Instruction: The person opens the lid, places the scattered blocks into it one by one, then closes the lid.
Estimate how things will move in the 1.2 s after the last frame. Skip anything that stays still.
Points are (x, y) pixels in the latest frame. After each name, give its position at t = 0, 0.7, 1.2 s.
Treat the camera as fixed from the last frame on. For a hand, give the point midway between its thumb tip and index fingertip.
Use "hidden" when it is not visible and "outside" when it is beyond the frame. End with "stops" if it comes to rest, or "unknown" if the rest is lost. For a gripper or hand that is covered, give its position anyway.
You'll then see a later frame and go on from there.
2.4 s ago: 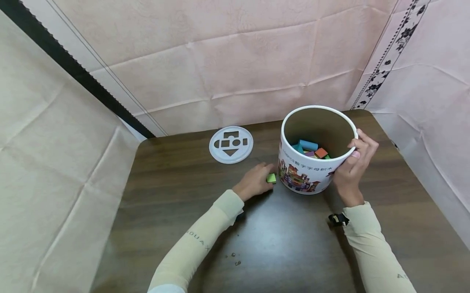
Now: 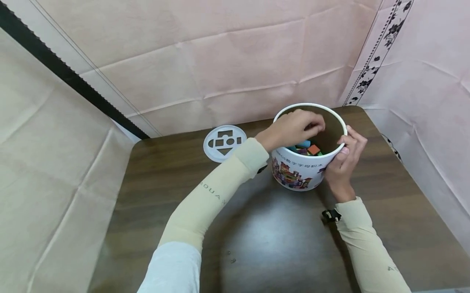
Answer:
left hand: (319, 130) (232, 146) (225, 163)

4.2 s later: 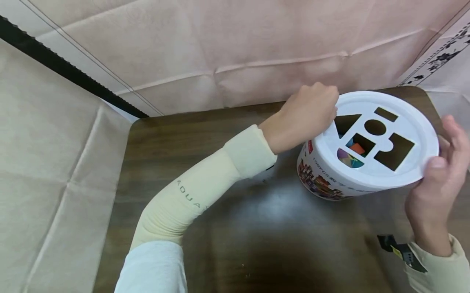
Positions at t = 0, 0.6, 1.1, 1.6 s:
white round lid with shape cutouts: (375, 140) (375, 140) (375, 140) (348, 135)
left hand: (330, 108) (355, 108) (328, 114) (295, 121)
right hand: (432, 137) (422, 143) unknown

